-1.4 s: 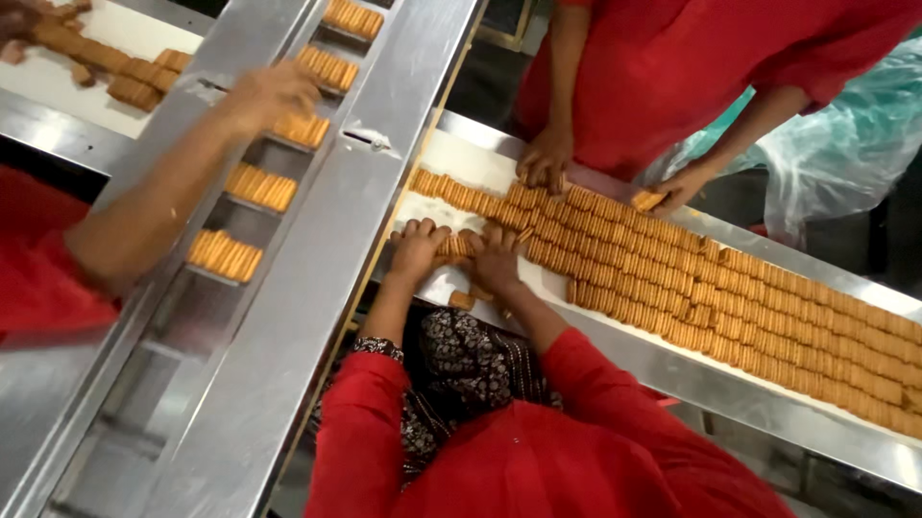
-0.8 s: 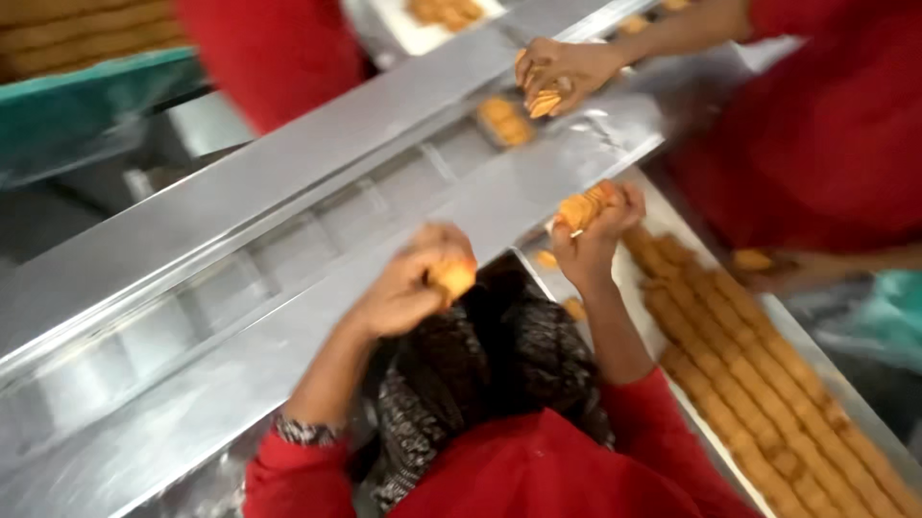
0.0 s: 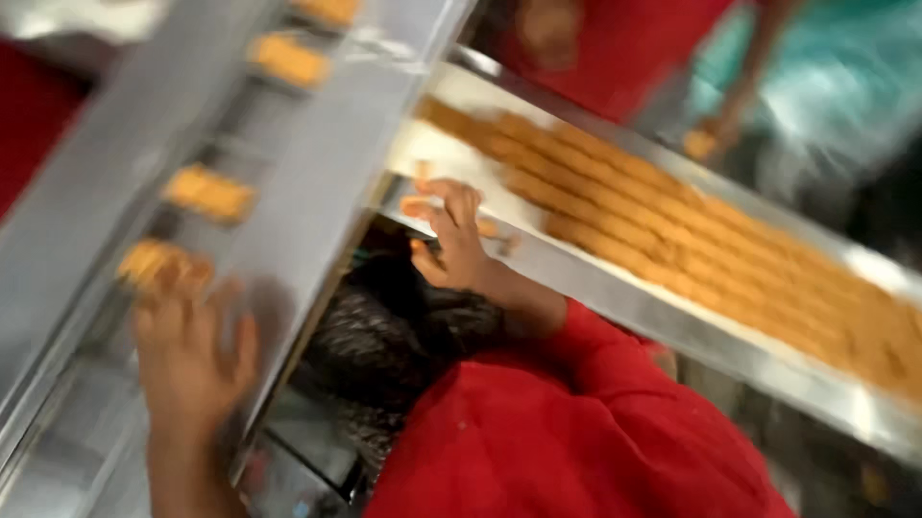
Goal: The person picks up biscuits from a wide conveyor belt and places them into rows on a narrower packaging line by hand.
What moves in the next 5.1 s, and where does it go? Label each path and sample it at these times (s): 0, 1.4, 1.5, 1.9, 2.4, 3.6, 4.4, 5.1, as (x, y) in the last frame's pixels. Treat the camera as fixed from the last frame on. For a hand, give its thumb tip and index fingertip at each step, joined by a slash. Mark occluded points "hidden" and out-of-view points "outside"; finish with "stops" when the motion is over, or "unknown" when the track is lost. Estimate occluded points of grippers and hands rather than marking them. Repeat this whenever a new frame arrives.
stack of biscuits: (151, 263) (315, 131) (315, 131) hidden hidden hidden hidden hidden
stack of biscuits: hidden (457, 266) (372, 295) (172, 376) (313, 181) (313, 181) (313, 181) hidden
stack of biscuits: hidden (599, 260) (577, 258) (200, 288) (346, 114) (346, 114) (346, 114) hidden
stack of biscuits: hidden hidden hidden hidden hidden (485, 182) (178, 433) (478, 76)
stack of biscuits: hidden hidden hidden hidden hidden (508, 192) (275, 275) (321, 199)
left hand: (254, 318)/(239, 277) (443, 274)/(444, 240) (373, 304)/(367, 266) (200, 360)/(200, 342) (284, 344)/(252, 301) (479, 208)/(482, 177) (236, 375)/(211, 348) (509, 310)/(515, 281)
right hand: (422, 245)/(414, 210) (573, 252)/(587, 237) (551, 251)/(563, 226) (262, 293)/(201, 280) (367, 242)/(344, 204) (490, 208)/(504, 180) (308, 289)/(268, 270) (575, 243)/(574, 208)

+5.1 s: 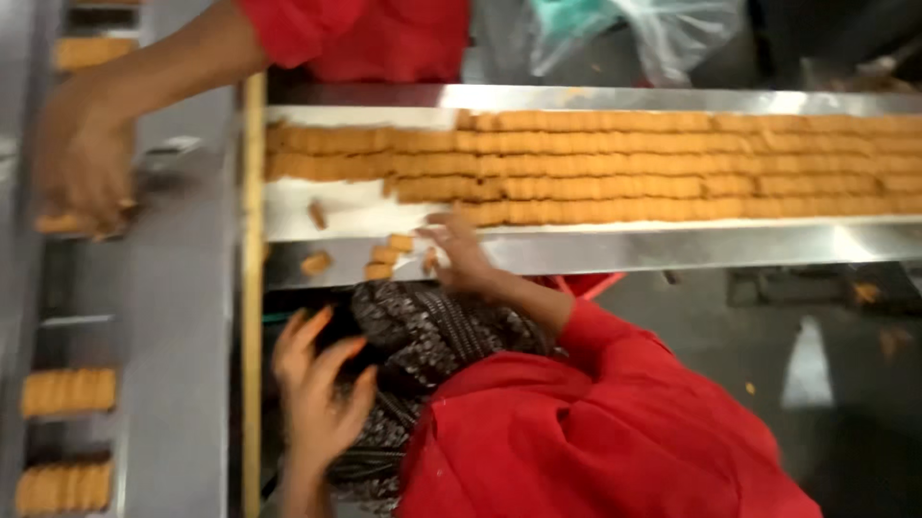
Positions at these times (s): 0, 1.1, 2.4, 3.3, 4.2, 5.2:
stack of biscuits: hidden (423, 252) (356, 324) outside outside outside
stack of biscuits: hidden (472, 245) (396, 299) (72, 409) (57, 173) (57, 173)
stack of biscuits: hidden hidden hidden hidden (291, 239) (306, 296)
left hand: (365, 376)/(354, 348) (453, 259)/(449, 228) (376, 315)/(359, 296) outside (309, 246)/(298, 212) (340, 286)/(314, 272)
right hand: (429, 262)/(411, 231) (459, 255)/(463, 229) (391, 324)/(394, 308) (101, 462)/outside (380, 250)/(362, 213) (328, 256)/(335, 222)

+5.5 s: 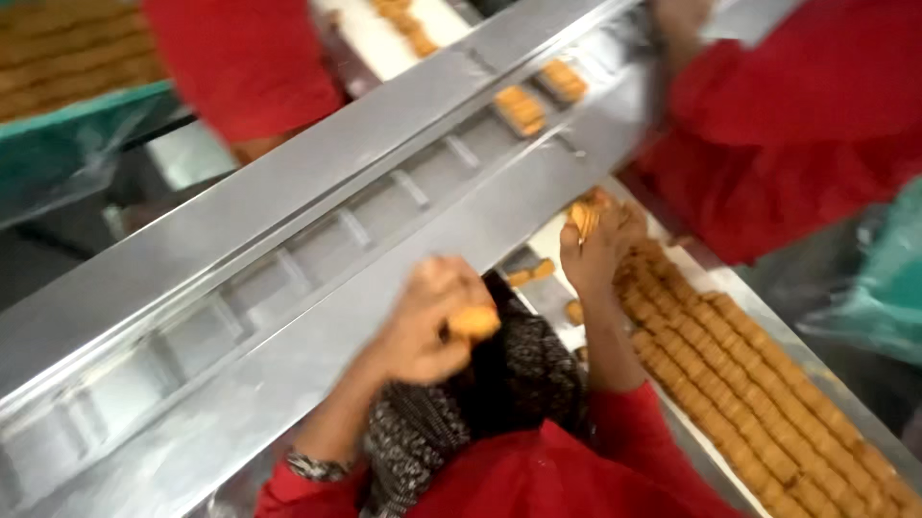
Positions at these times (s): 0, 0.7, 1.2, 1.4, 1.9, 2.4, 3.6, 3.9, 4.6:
stack of biscuits: (473, 322) (318, 262) (496, 219) (496, 219) (496, 219) (496, 219) hidden hidden hidden
stack of biscuits: (586, 219) (538, 155) (538, 155) (538, 155) (538, 155) (538, 155) hidden hidden hidden
stack of biscuits: hidden hidden (638, 320) (627, 328) (616, 332) (389, 282) (490, 168) stops
stack of biscuits: hidden hidden (672, 360) (666, 362) (669, 372) (513, 260) (535, 134) stops
stack of biscuits: hidden hidden hidden hidden hidden hidden (603, 273) (584, 284) (543, 333)
stack of biscuits: hidden hidden hidden hidden hidden hidden (645, 308) (627, 306) (614, 298)
left hand: (458, 345)/(477, 314) (333, 274)/(316, 204) (615, 341)/(650, 320) (614, 336)/(637, 318) (621, 348)/(639, 322) (395, 311)/(397, 278) (593, 264)/(601, 255) (568, 309)/(577, 274) (528, 333)/(551, 321)
right hand: (564, 232)/(594, 199) (417, 237)/(419, 180) (676, 407)/(687, 366) (663, 381)/(670, 355) (640, 356)/(655, 347) (499, 285)/(517, 230) (651, 339)/(660, 308) (642, 328)/(638, 305) (586, 283)/(619, 269)

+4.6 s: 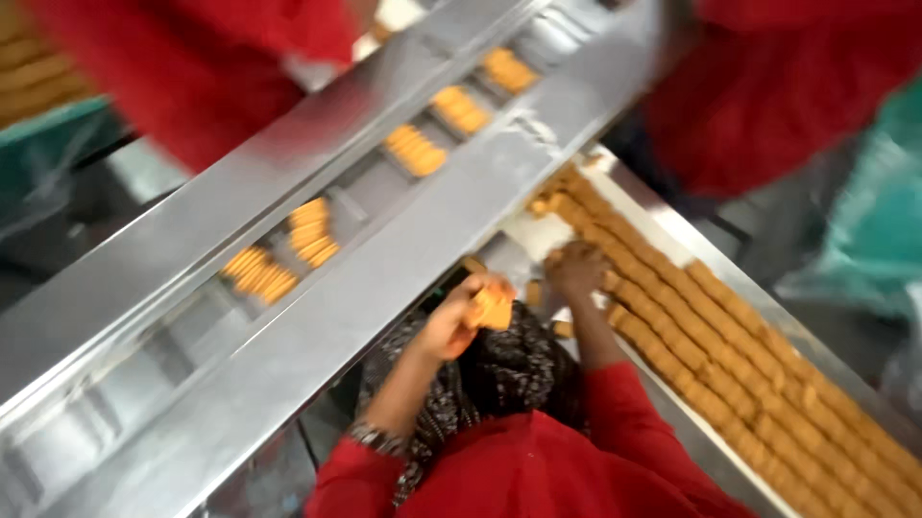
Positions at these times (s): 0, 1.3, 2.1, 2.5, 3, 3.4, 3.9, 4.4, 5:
stack of biscuits: (490, 307) (175, 381) (164, 369) (158, 380) (142, 384) (155, 387) (153, 390) (142, 398) (141, 400)
stack of biscuits: (576, 265) (166, 349) stops
few biscuits: hidden hidden hidden hidden (112, 348) (76, 353) outside outside outside
left hand: (473, 309)/(496, 294) (191, 408)/(189, 366) (121, 360)/(120, 348) (126, 365)/(127, 352) (98, 352)/(101, 338) (62, 359)/(58, 341) outside outside outside
right hand: (548, 254)/(580, 237) (278, 323)/(236, 305) (278, 354)/(258, 344) (195, 385)/(173, 385) (195, 392)/(177, 401) (207, 369)/(175, 354) (200, 374)/(175, 365) (185, 362)/(154, 357) (162, 371)/(146, 369)

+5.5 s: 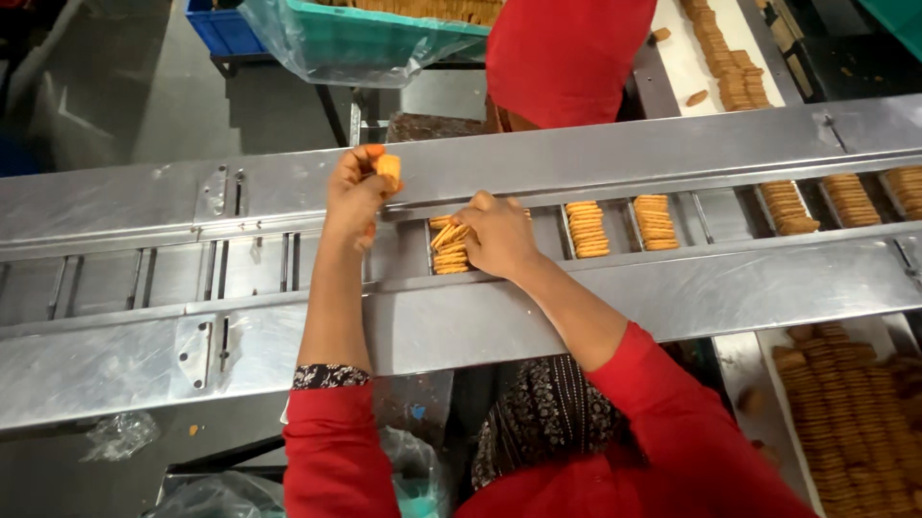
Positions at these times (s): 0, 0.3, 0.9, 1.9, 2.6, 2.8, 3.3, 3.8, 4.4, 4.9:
stack of biscuits: (449, 246) (481, 241) (481, 241) (636, 215) outside outside outside outside outside hidden
few biscuits: (388, 171) (409, 180) (486, 211) hidden hidden hidden hidden hidden hidden hidden
single biscuit: (457, 233) (503, 222) (655, 283) (855, 484) hidden hidden hidden hidden hidden hidden
stack of biscuits: hidden hidden hidden hidden (767, 337) (736, 329) (718, 335) (703, 324) (593, 230) (897, 203)
stack of biscuits: hidden hidden hidden hidden (815, 403) (779, 386) (756, 364) (741, 354) (653, 220) outside
left hand: (388, 178)/(381, 149) (410, 187)/(406, 160) (487, 212)/(489, 198) (595, 185)/(616, 179) (763, 376)/(776, 308) (732, 380)/(734, 317) (701, 353)/(725, 323) (698, 343)/(696, 324) (582, 243)/(599, 229) (644, 290)/(667, 259)
right hand: (471, 235)/(454, 222) (521, 218)/(507, 206) (677, 293)/(663, 272) (850, 499)/(863, 483) (765, 436)/(784, 418) (753, 419)/(775, 399) (736, 352)/(767, 343) (707, 344)/(736, 340) (634, 239)/(625, 191) (712, 305)/(756, 281)

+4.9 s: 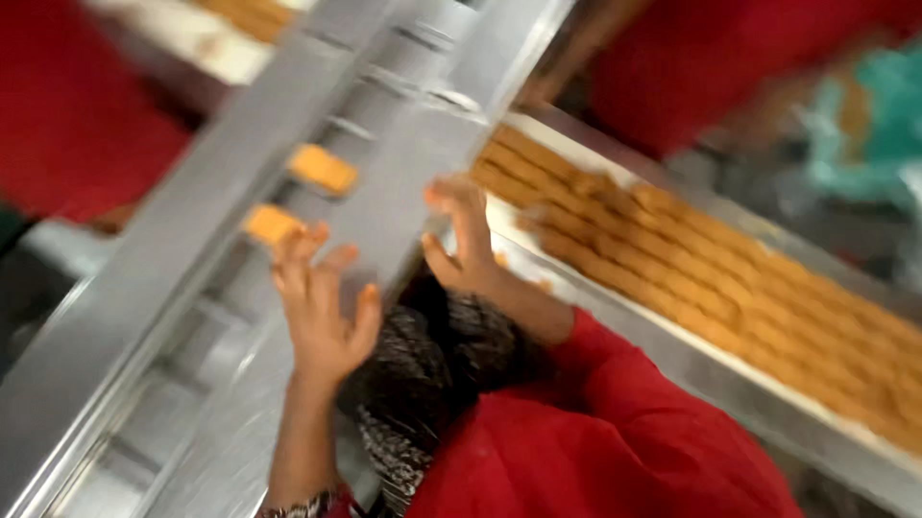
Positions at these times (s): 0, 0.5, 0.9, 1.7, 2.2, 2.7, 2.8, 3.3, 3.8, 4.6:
stack of biscuits: hidden (580, 251) (567, 258) (545, 242) (298, 276) (254, 306) (247, 271) hidden hidden hidden
stack of biscuits: hidden (649, 276) (616, 267) (594, 279) (386, 235) (269, 230) (269, 230) hidden hidden hidden
stack of biscuits: hidden hidden hidden hidden hidden hidden hidden (631, 260) (624, 272) (284, 267)
stack of biscuits: hidden hidden hidden hidden hidden hidden hidden (682, 287) (665, 285) (469, 238)
left hand: (366, 290)/(349, 256) (563, 257)/(578, 229) (567, 278)/(578, 243) (554, 262)/(550, 237) (301, 290)/(285, 247) (260, 301)/(233, 276) (270, 285)/(238, 248) (628, 285)/(640, 249) (624, 293)/(637, 258) (304, 283)/(293, 256)
right hand: (429, 238)/(431, 198) (643, 303)/(648, 274) (609, 286)/(615, 265) (565, 283)/(577, 267) (401, 252)/(399, 187) (342, 264)/(311, 213) (424, 278)/(407, 242) (694, 307)/(694, 282) (648, 287)/(671, 265) (463, 260)/(470, 209)

